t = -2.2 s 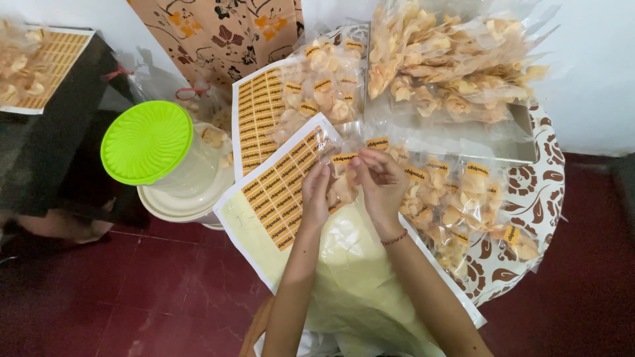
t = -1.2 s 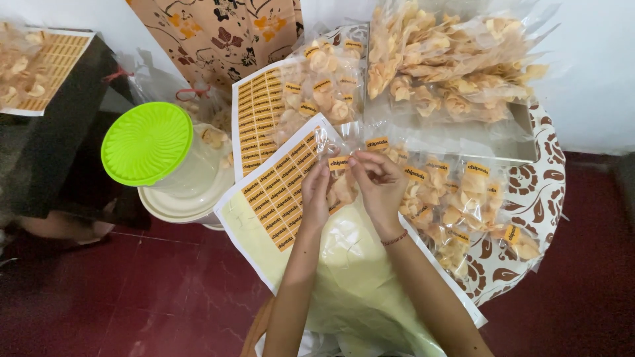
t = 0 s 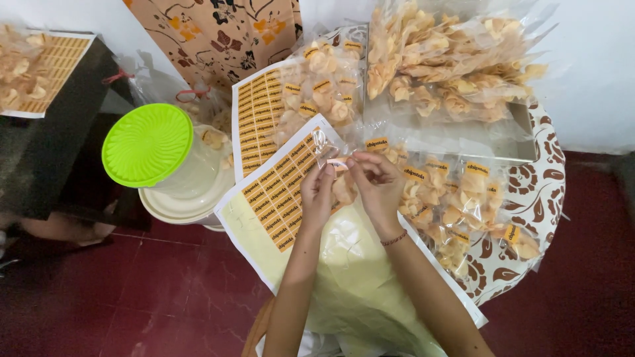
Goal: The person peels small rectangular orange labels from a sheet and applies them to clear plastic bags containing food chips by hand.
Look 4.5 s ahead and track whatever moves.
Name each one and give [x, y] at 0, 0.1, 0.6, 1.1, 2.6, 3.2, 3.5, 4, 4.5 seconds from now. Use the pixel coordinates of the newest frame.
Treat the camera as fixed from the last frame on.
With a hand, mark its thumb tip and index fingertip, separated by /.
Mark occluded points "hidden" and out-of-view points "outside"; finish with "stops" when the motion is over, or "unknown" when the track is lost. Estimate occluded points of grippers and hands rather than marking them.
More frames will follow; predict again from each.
left hand: [327, 165]/[335, 150] [327, 168]/[335, 153] [319, 165]/[333, 151] [331, 166]/[344, 165] [326, 170]/[336, 156] [329, 167]/[339, 151] [328, 166]/[337, 147] [325, 172]/[334, 159] [328, 173]/[336, 164]
right hand: [347, 161]/[353, 153] [350, 161]/[353, 152] [353, 160]/[356, 149] [367, 160]/[362, 146] [336, 169]/[349, 148] [334, 168]/[345, 152] [335, 168]/[345, 152] [342, 162]/[343, 151] [345, 161]/[342, 152]

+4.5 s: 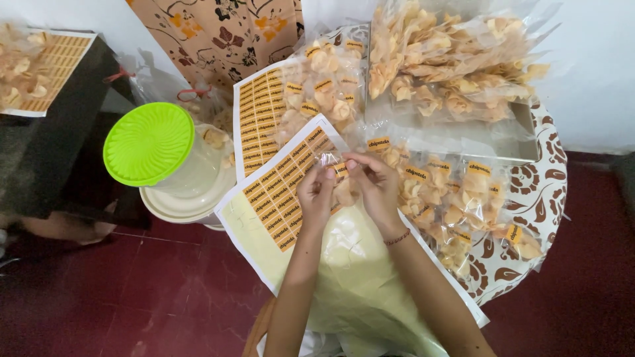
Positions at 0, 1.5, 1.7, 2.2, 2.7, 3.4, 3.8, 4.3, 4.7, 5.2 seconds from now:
clear bag of chips: [343, 180] [356, 173] [370, 166] [399, 159] [417, 160] hidden hidden hidden hidden hidden
small orange label: [340, 170] [353, 162] [367, 154] [403, 145] [419, 146] hidden hidden hidden hidden hidden
left hand: [329, 172]/[337, 164] [339, 172]/[336, 148] [362, 179]/[352, 145] [372, 183]/[374, 158] [406, 196]/[409, 169] [410, 201]/[413, 170] [409, 201]/[413, 173] [409, 201]/[413, 177] [416, 174]/[407, 175] [432, 130]/[428, 130]
right hand: [346, 161]/[344, 152] [370, 151]/[361, 142] [385, 145]/[376, 136] [424, 137]/[422, 123] [434, 142]/[442, 124] [410, 146]/[417, 125] [405, 147]/[410, 133] [405, 149]/[407, 139] [417, 147]/[415, 136] [414, 145]/[423, 133]

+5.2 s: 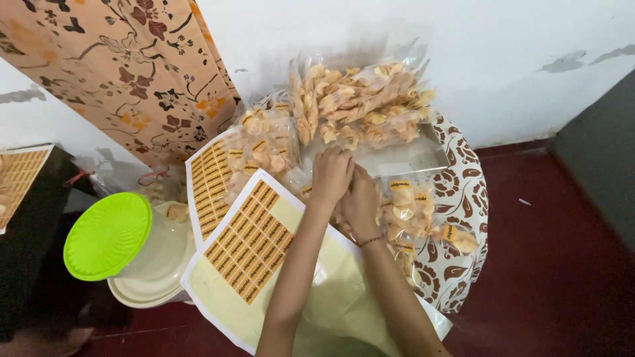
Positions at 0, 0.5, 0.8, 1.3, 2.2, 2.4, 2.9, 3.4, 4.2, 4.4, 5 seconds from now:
clear bag of chips: [349, 137] [351, 135] [349, 137] [348, 141] [317, 183] [313, 191] [295, 196] [283, 194] [249, 210] [247, 211] [247, 203]
partly used sheet of orange labels: [303, 288] [303, 288] [303, 288] [303, 288] [303, 288] [303, 288] [303, 288] [303, 288] [303, 288] [303, 288] [306, 275]
left hand: [352, 161]/[349, 162] [358, 158]/[354, 157] [352, 151]/[352, 157] [356, 159]/[356, 154] [278, 190]/[278, 183] [273, 192]/[274, 187] [260, 194]/[265, 187] [295, 195]/[291, 200] [231, 209]/[234, 198] [231, 211]/[234, 200] [250, 195]/[246, 202]
right hand: [339, 177]/[346, 166] [340, 179]/[345, 173] [340, 179]/[345, 173] [336, 181]/[342, 175] [340, 190]/[344, 171] [337, 187]/[339, 165] [313, 193]/[315, 173] [301, 202]/[300, 185] [285, 218]/[279, 207] [284, 218]/[273, 202] [283, 199]/[287, 195]

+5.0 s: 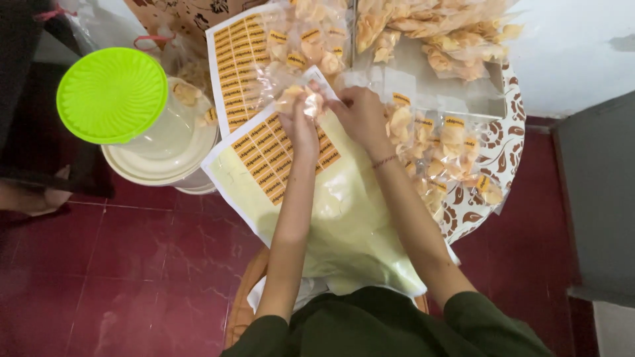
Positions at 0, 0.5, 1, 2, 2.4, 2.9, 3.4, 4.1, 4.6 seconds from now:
clear bag of chips: [293, 97] [317, 91] [335, 103] [339, 109] [338, 110] stops
partly used sheet of orange labels: [323, 188] [332, 176] [334, 175] stops
left hand: [305, 87]/[287, 96] [333, 94]/[327, 78] [343, 96]/[340, 84] [353, 99]/[349, 88] [353, 100]/[349, 89] [353, 101]/[350, 88] [349, 104]/[348, 90] stops
right hand: [331, 104]/[334, 101] [349, 90]/[347, 85] [364, 94]/[360, 75] [364, 93]/[366, 68] stops

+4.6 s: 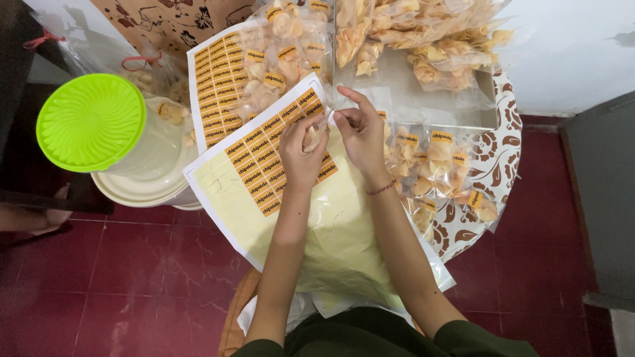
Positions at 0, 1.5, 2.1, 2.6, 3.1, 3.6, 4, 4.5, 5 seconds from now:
small orange label: hidden hidden hidden hidden hidden [320, 115] [332, 103] [318, 128] [315, 133]
left hand: [325, 127]/[321, 114] [319, 126]/[316, 117] [318, 126]/[316, 116] [319, 127]/[315, 118] [320, 127]/[317, 117] [324, 127]/[312, 113] [310, 124]/[308, 109] [296, 125]/[304, 111] [287, 124]/[299, 113]
right hand: [337, 116]/[339, 89] [339, 113]/[333, 91] [326, 122]/[319, 105] [323, 123]/[316, 107] [328, 123]/[311, 111] [333, 119]/[320, 102] [342, 112]/[338, 97] [329, 127]/[332, 121] [323, 129]/[325, 125]

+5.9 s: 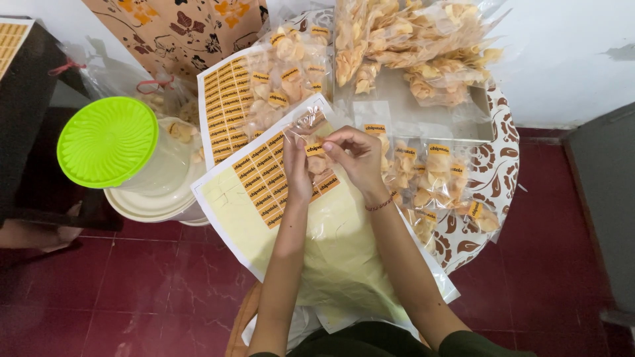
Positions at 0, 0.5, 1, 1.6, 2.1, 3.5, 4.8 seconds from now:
small orange label: [316, 150] [316, 147] [312, 149] [338, 133] [316, 144] stops
left hand: [301, 139]/[308, 124] [296, 140]/[305, 120] [292, 146]/[299, 127] [321, 144]/[312, 115] [325, 145]/[317, 121] [311, 141]/[314, 123] [303, 135]/[302, 113]
right hand: [324, 143]/[326, 141] [323, 142]/[326, 136] [318, 145]/[320, 138] [350, 127]/[351, 123] [324, 142]/[325, 134] [320, 144]/[322, 135] [323, 138]/[330, 114]

